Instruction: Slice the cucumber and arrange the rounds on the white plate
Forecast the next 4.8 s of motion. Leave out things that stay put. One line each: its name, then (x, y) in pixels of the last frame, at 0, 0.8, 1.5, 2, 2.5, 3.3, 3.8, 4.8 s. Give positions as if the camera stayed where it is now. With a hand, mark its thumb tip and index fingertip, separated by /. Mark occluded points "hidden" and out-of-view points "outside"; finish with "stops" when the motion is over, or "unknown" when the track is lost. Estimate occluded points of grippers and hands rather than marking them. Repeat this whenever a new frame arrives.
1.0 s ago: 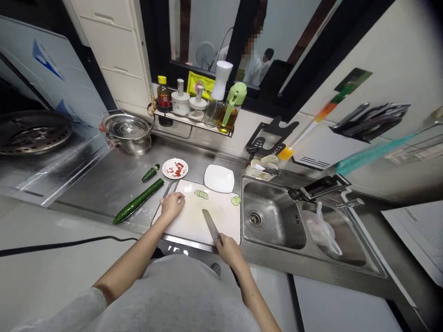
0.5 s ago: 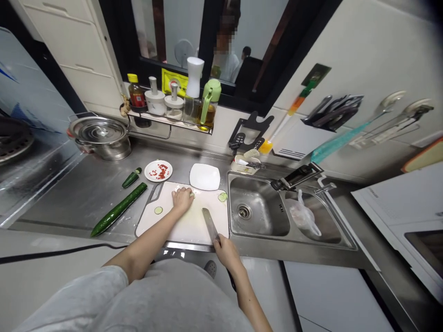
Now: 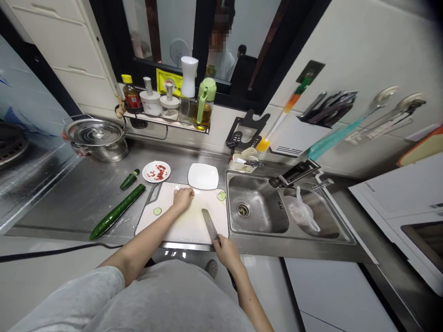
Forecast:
kitchen knife: (211, 227) (193, 228) (186, 229) (185, 228) (184, 226) (186, 227) (195, 229) (200, 223)
round cucumber slice: hidden (174, 213) (174, 213) (174, 214) (175, 213) (176, 213) (175, 213) (160, 208)
left hand: (190, 195)/(193, 195) (171, 207)/(175, 207) (170, 213)/(173, 211) (170, 213)/(173, 211) (170, 212)/(173, 211) (170, 213)/(173, 211) (170, 214)/(175, 211) (157, 206)/(161, 204)
right hand: (216, 240)/(216, 241) (202, 241)/(201, 242) (195, 241)/(194, 242) (194, 239)/(192, 238) (193, 238)/(191, 236) (197, 243)/(195, 241) (202, 242)/(201, 241) (207, 235)/(206, 236)

